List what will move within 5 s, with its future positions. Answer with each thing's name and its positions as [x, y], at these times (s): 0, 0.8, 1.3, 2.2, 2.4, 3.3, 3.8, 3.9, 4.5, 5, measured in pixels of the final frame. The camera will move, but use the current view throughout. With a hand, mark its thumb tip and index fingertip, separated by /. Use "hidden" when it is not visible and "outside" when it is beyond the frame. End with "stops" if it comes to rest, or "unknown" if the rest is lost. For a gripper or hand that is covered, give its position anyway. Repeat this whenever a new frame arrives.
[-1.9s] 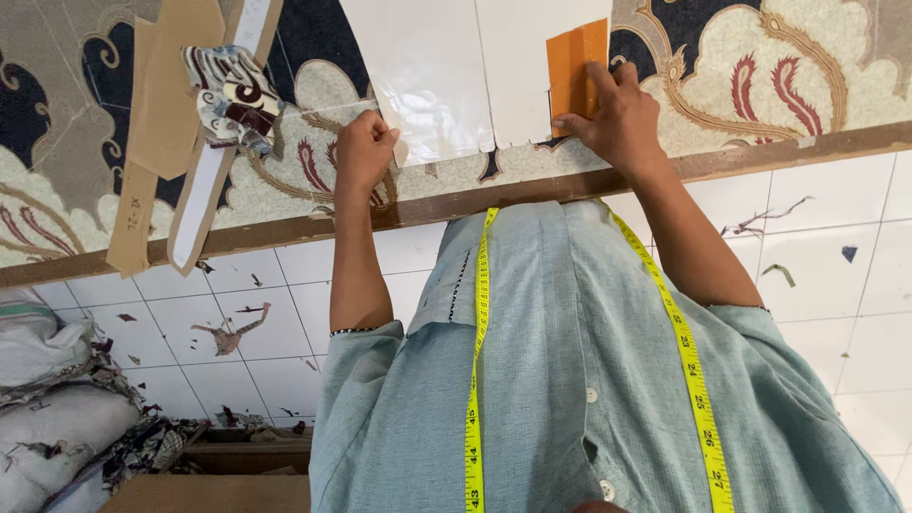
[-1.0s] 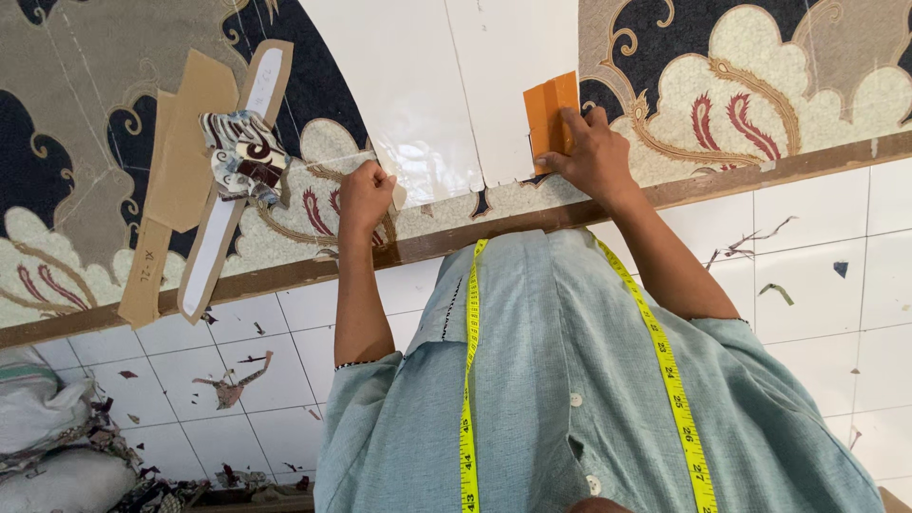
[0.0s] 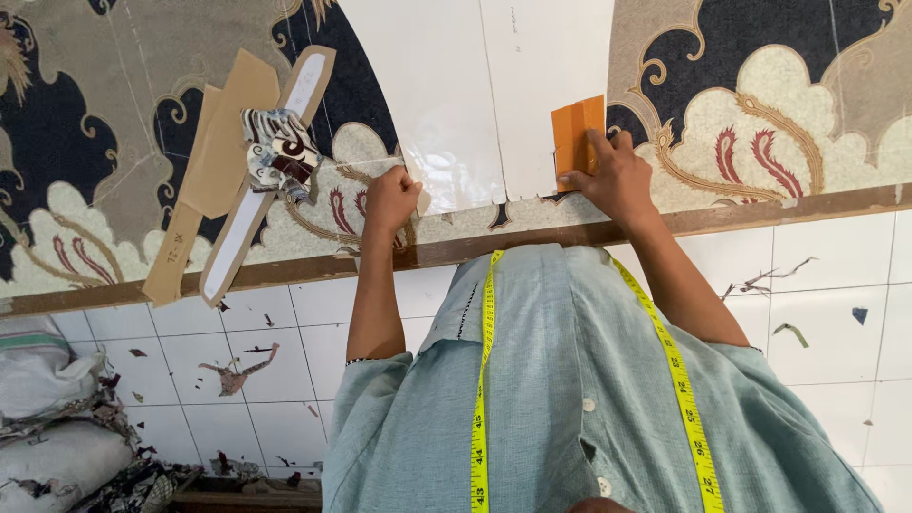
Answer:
left hand: [424, 182]/[410, 187] [426, 183]/[411, 189] [392, 165]/[368, 132] [442, 208]/[425, 178] stops
right hand: [558, 177]/[587, 126] [555, 176]/[585, 122] [557, 177]/[586, 123] [617, 180]/[616, 164] [604, 200]/[603, 185] [627, 194]/[633, 189] [603, 172]/[610, 166] [599, 172]/[608, 165] [604, 175]/[609, 166] [598, 175]/[597, 165]

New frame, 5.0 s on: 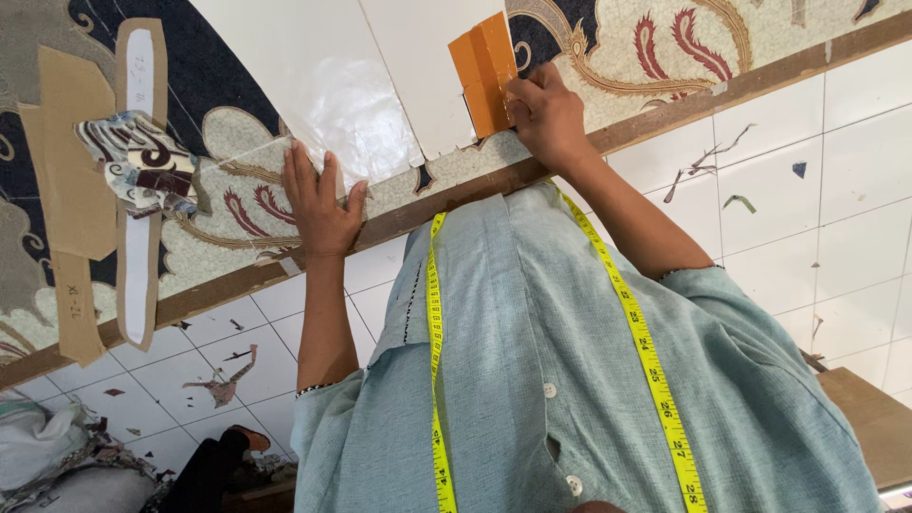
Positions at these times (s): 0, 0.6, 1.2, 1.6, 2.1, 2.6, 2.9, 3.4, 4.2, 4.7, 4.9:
left hand: [366, 181]/[332, 153] [363, 180]/[330, 150] [362, 180]/[330, 152] [364, 181]/[329, 153] [366, 186]/[331, 150] [368, 185]/[331, 148] [366, 185]/[330, 149] [349, 189]/[316, 160] [354, 196]/[334, 179] [381, 159]/[363, 136] [421, 114]/[405, 81]
right hand: [516, 103]/[512, 92] [504, 124]/[484, 104] [500, 122]/[485, 103] [495, 117]/[485, 92] [516, 123]/[509, 100] [521, 121]/[515, 95] [522, 122]/[515, 96] [525, 110]/[521, 93] [540, 87]/[539, 86] [540, 80]/[539, 76] [523, 54]/[526, 39]

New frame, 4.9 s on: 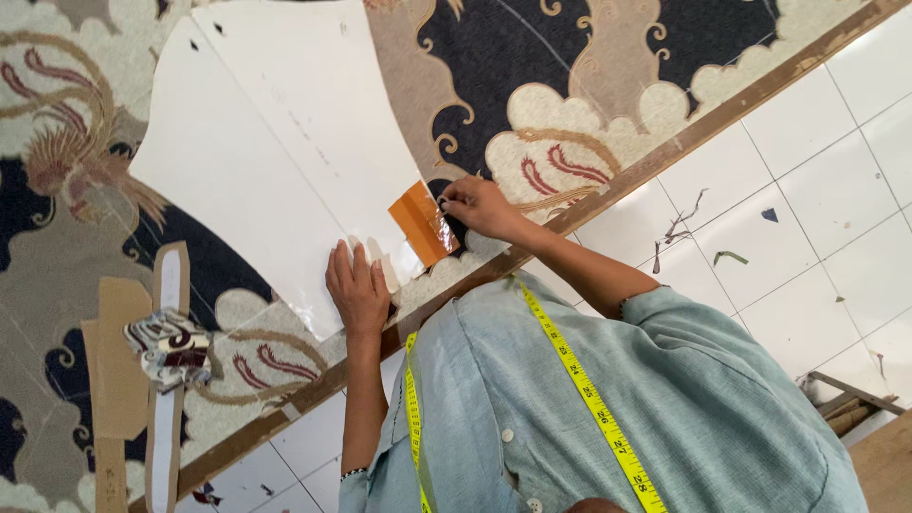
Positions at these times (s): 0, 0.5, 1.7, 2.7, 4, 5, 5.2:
left hand: [376, 262]/[358, 243] [379, 236]/[360, 219] [377, 243]/[359, 227] [379, 242]/[359, 227] [381, 241]/[360, 225] [235, 266]/[210, 249] [218, 253]/[194, 235]
right hand: [440, 205]/[441, 193] [442, 190]/[437, 171] [357, 39]/[348, 2] [346, 20]/outside outside/[395, 3] [332, 223]/[333, 215] [332, 236]/[340, 232]

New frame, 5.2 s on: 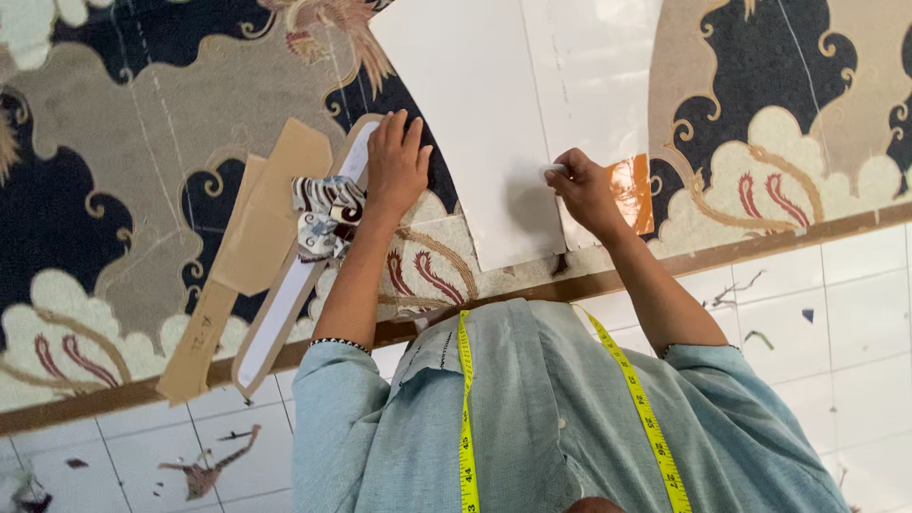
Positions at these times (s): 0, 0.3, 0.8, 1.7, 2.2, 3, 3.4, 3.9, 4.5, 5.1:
white tailor's chalk: [553, 171] [600, 199] [610, 200] [613, 199] [610, 201] [648, 185] stops
left hand: [433, 143]/[421, 114] [445, 121]/[431, 85] [441, 117]/[420, 78] [441, 118]/[419, 82] [442, 114]/[419, 76] [446, 111]/[423, 74] [445, 112]/[424, 73] [446, 112]/[424, 74] [440, 105]/[425, 74] [435, 107]/[421, 78]
right hand: [549, 172]/[556, 172] [590, 192]/[598, 189] [606, 194]/[608, 194] [607, 194]/[609, 194] [605, 194]/[609, 196] [646, 174]/[649, 183] stops

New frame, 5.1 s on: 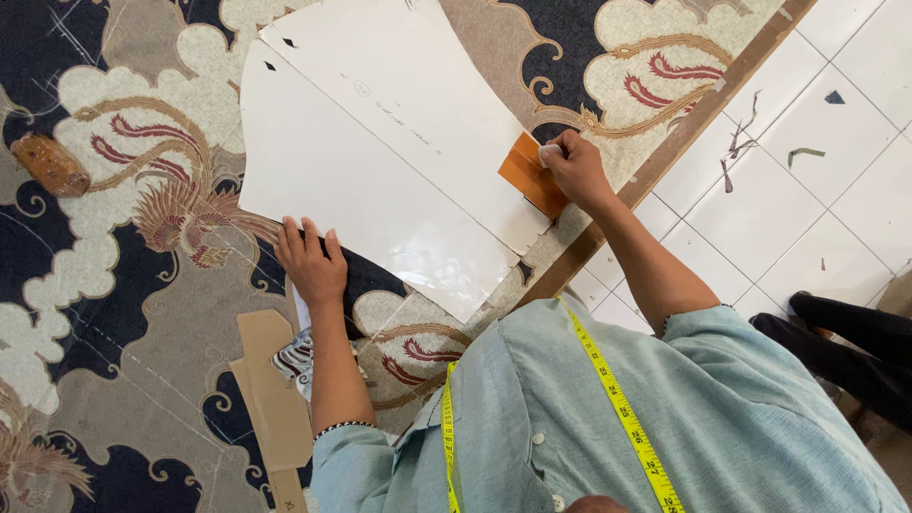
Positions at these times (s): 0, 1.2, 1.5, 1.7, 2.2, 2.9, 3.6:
white tailor's chalk: [550, 154] [439, 161] [299, 189] [258, 202] [267, 204] [248, 182] [275, 209]
left hand: [332, 226]/[306, 213] [334, 229]/[306, 216] [336, 232]/[309, 217] [337, 234]/[312, 219] [340, 233]/[311, 218] [322, 233]/[304, 218] [269, 220]/[266, 201]
right hand: [544, 149]/[548, 155] [431, 164]/[441, 162] [296, 198]/[290, 182] [256, 208]/[244, 197] [267, 208]/[258, 199] [250, 183]/[230, 172] [280, 210]/[273, 202]

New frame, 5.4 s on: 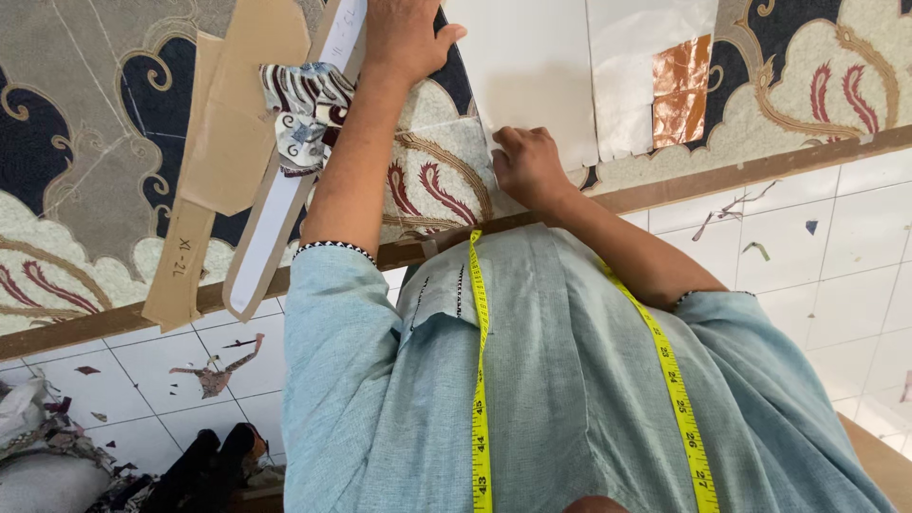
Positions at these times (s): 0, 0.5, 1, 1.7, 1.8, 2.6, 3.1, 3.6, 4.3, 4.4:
right hand: [497, 149]/[496, 139] [506, 183]/[504, 175] [540, 181]/[539, 163] [517, 199]/[508, 187] [525, 196]/[519, 186] [622, 165]/[623, 153] [595, 166]/[594, 152] [591, 168]/[589, 162] [619, 172]/[612, 159] [615, 174]/[609, 161]

